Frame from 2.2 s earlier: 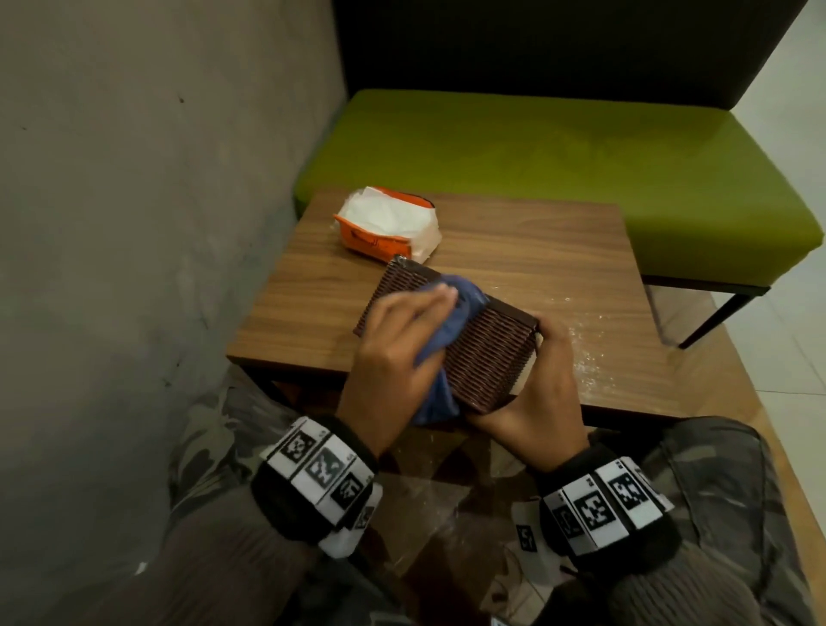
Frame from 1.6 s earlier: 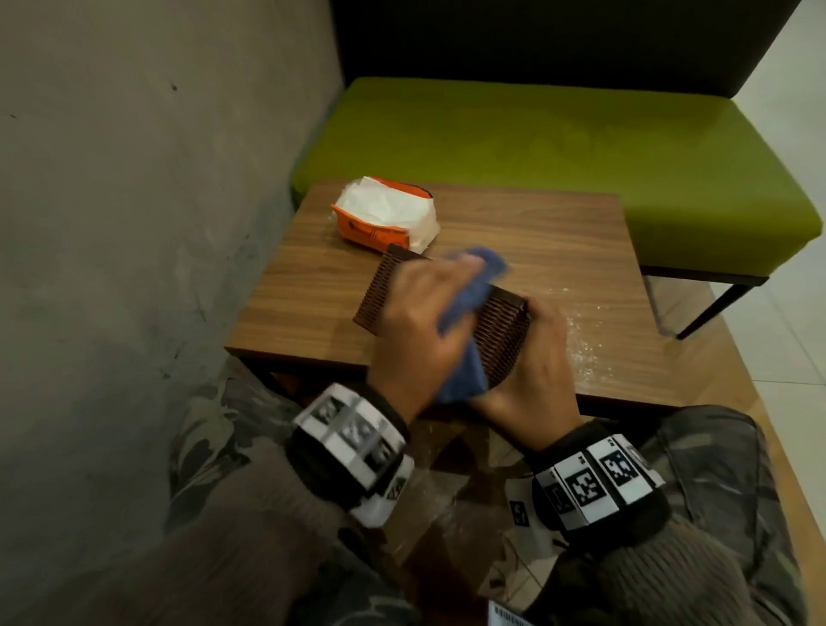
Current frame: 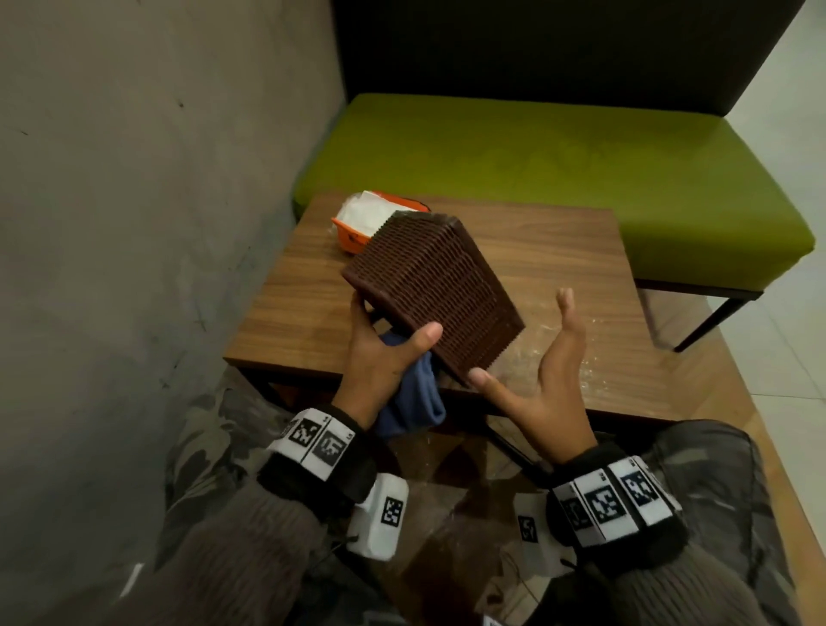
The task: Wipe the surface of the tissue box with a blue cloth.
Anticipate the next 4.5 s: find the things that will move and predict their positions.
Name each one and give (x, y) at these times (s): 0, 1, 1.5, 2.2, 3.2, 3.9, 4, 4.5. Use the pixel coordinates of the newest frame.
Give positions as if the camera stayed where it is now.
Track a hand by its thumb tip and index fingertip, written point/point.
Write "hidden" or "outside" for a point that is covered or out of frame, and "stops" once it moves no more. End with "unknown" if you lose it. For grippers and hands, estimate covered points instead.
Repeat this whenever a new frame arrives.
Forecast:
brown woven tissue box: (434, 294) (469, 324) (463, 301) (479, 327) (476, 328) (486, 295) (485, 289) (463, 295)
blue cloth: (413, 391) (392, 318) (497, 339) (503, 276) (441, 290) (380, 362) (381, 385) (413, 386)
left hand: (441, 320)/(389, 287) (405, 300)/(390, 256) (494, 363)/(507, 318) (504, 284)/(521, 254) (447, 287)/(453, 265) (382, 302)/(392, 304) (383, 294)/(406, 322) (400, 292)/(442, 314)
right hand: (467, 371)/(556, 286) (455, 382)/(520, 304) (469, 363)/(524, 293) (451, 369)/(522, 296) (460, 378)/(527, 298) (471, 361)/(555, 283) (470, 358)/(552, 280) (480, 373)/(563, 282)

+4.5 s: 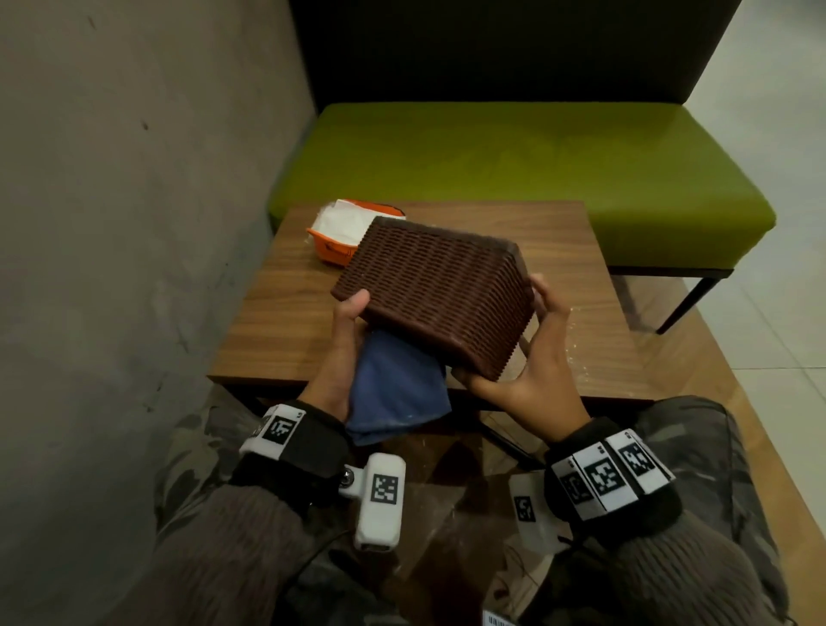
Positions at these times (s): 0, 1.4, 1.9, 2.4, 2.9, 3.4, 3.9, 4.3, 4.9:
brown woven tissue box: (436, 293) (442, 323) (444, 330) (444, 330) (432, 305) (451, 322) (424, 324) (430, 294) (443, 301)
blue cloth: (395, 387) (452, 282) (408, 269) (407, 271) (444, 340) (437, 259) (474, 311) (446, 335) (371, 399)
left hand: (374, 295)/(420, 314) (477, 293)/(475, 265) (423, 269)/(415, 245) (416, 271)/(409, 243) (452, 361)/(459, 318) (451, 267)/(451, 236) (489, 334)/(507, 293) (476, 364)/(494, 325) (346, 296)/(397, 323)
right hand: (458, 368)/(531, 273) (440, 366)/(497, 295) (434, 373)/(491, 296) (435, 378)/(497, 295) (438, 377)/(505, 293) (443, 370)/(502, 291) (439, 381)/(490, 309) (450, 368)/(501, 297) (453, 380)/(526, 287)

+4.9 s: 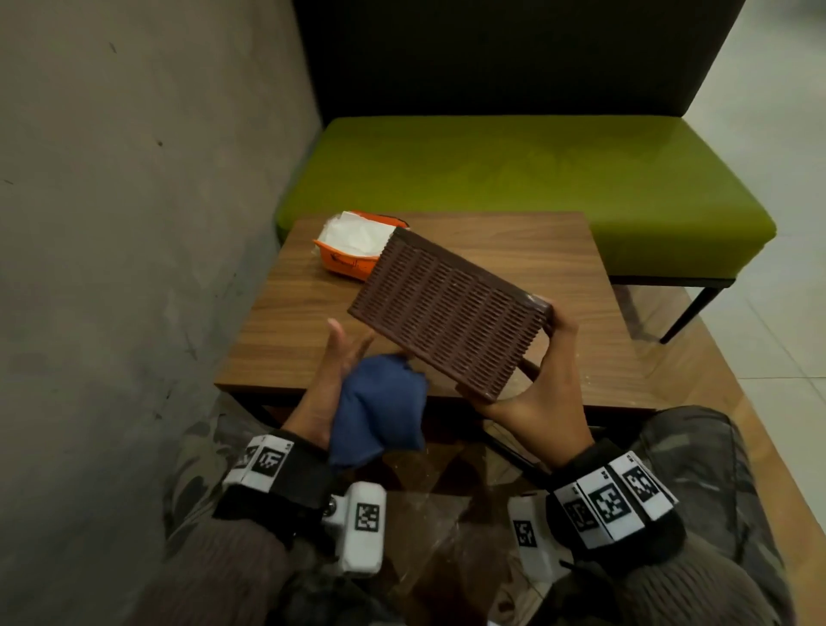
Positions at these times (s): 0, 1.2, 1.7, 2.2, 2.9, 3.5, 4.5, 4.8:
brown woven tissue box: (448, 312) (463, 337) (448, 338) (435, 326) (458, 328) (467, 354) (453, 362) (459, 332)
blue cloth: (378, 408) (417, 307) (396, 283) (490, 322) (451, 305) (460, 295) (386, 439) (412, 419)
left hand: (355, 307)/(403, 333) (458, 331)/(441, 276) (425, 306)/(414, 267) (488, 343)/(490, 298) (462, 326)/(458, 287) (479, 321)/(473, 280) (394, 325)/(428, 357) (421, 338)/(445, 348)
right hand: (458, 389)/(529, 299) (445, 392)/(501, 302) (437, 394)/(493, 305) (442, 382)/(496, 305) (438, 377)/(502, 298) (448, 395)/(496, 321) (476, 439)/(485, 334) (500, 410)/(508, 294)

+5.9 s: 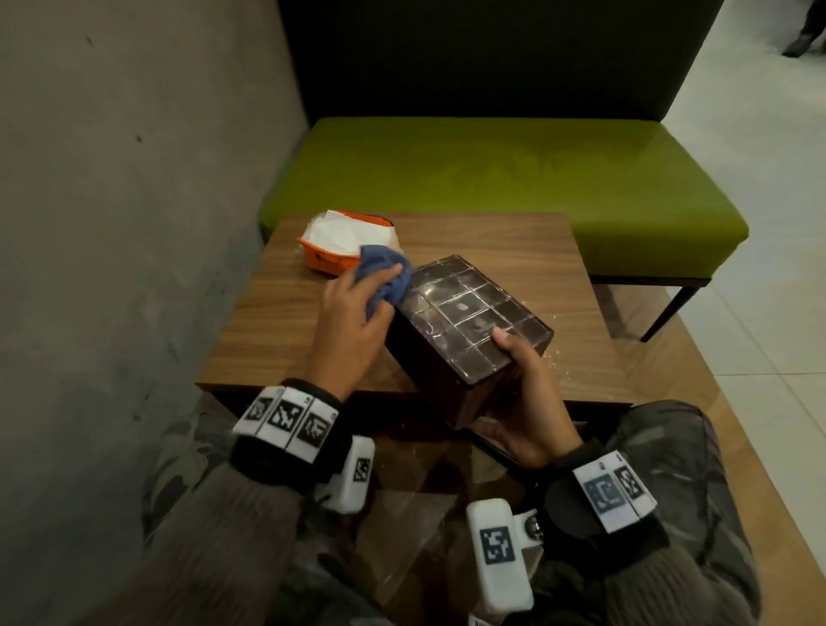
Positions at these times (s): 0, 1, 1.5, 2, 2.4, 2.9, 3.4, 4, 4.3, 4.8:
brown woven tissue box: (467, 333) (462, 310) (452, 320) (447, 317) (461, 315) (455, 336) (459, 335) (460, 338) (453, 345) (455, 344)
blue cloth: (385, 275) (443, 366) (449, 347) (447, 348) (445, 361) (393, 332) (421, 370) (394, 342) (392, 341) (425, 371)
left hand: (391, 301)/(400, 268) (457, 379)/(457, 336) (473, 360)/(466, 317) (468, 362)/(463, 322) (461, 376)/(461, 337) (407, 342)/(403, 308) (430, 381)/(434, 346) (406, 354)/(402, 318) (407, 351)/(403, 318) (433, 382)/(443, 347)
right hand: (491, 328)/(481, 338) (485, 331)/(533, 317) (489, 344)/(522, 316) (477, 346)/(519, 307) (494, 335)/(536, 298) (490, 338)/(521, 308) (509, 341)/(530, 312) (512, 351)/(527, 320) (501, 355)/(520, 323) (501, 349)/(526, 316)

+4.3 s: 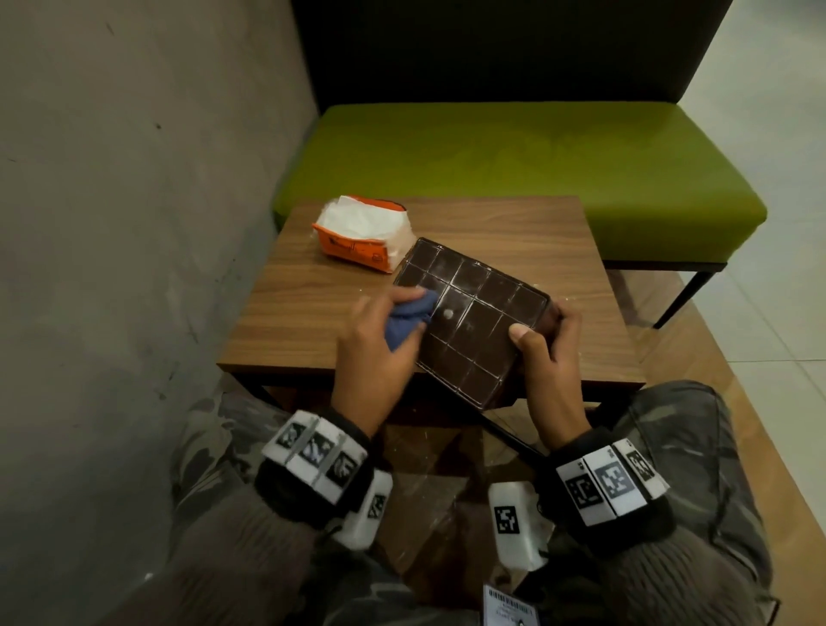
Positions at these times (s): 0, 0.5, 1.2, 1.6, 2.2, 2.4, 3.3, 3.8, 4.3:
brown woven tissue box: (469, 321) (471, 320) (461, 330) (462, 337) (465, 339) (456, 332) (464, 334) (463, 348) (464, 348)
blue cloth: (409, 318) (442, 345) (431, 353) (436, 318) (433, 303) (461, 329) (412, 298) (420, 360) (422, 332)
left hand: (424, 328)/(420, 295) (449, 356)/(460, 322) (441, 358)/(449, 325) (446, 331)/(454, 297) (446, 314)/(445, 281) (468, 336)/(472, 299) (426, 310)/(424, 281) (426, 364)/(431, 335) (426, 340)/(434, 314)
right hand: (517, 329)/(534, 300) (517, 323)/(541, 292) (494, 330)/(526, 289) (490, 340)/(528, 293) (481, 346)/(521, 294) (481, 339)/(518, 290) (499, 339)/(530, 292) (503, 340)/(525, 300) (505, 340)/(523, 297)

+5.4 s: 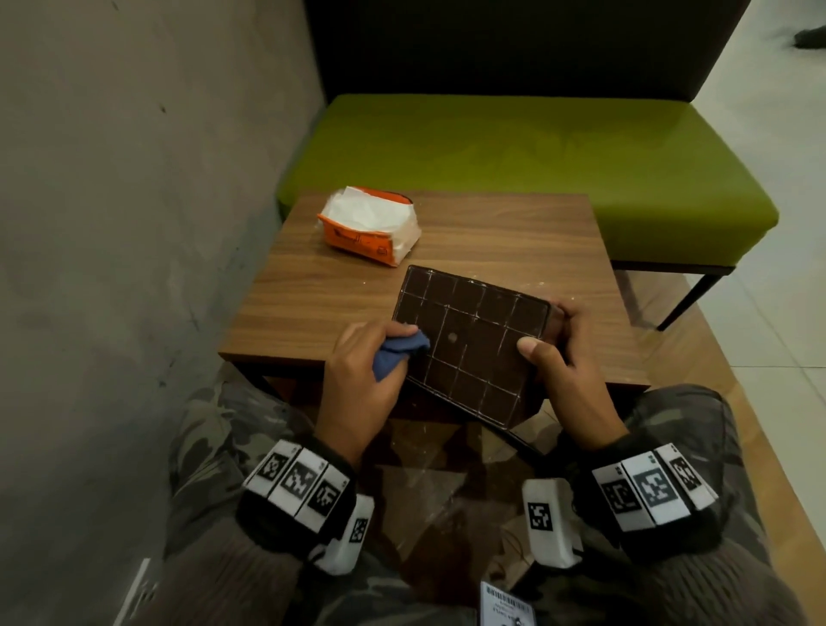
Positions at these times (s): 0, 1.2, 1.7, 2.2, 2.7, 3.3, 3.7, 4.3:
brown woven tissue box: (475, 346) (477, 352) (478, 286) (484, 327) (472, 334) (510, 318) (478, 338) (481, 335)
blue cloth: (398, 352) (352, 373) (416, 389) (415, 270) (426, 303) (447, 385) (429, 303) (425, 290)
left hand: (409, 355)/(413, 326) (379, 302)/(386, 308) (417, 327)/(422, 327) (394, 220)/(383, 216) (437, 303)/(429, 265) (459, 392)/(462, 354) (432, 282)/(427, 252) (431, 263)/(420, 243)
right hand: (526, 344)/(537, 301) (550, 326)/(526, 293) (547, 323)/(540, 280) (508, 334)/(579, 277) (493, 330)/(555, 271) (534, 311)/(594, 265) (496, 335)/(559, 274) (492, 331)/(562, 261)

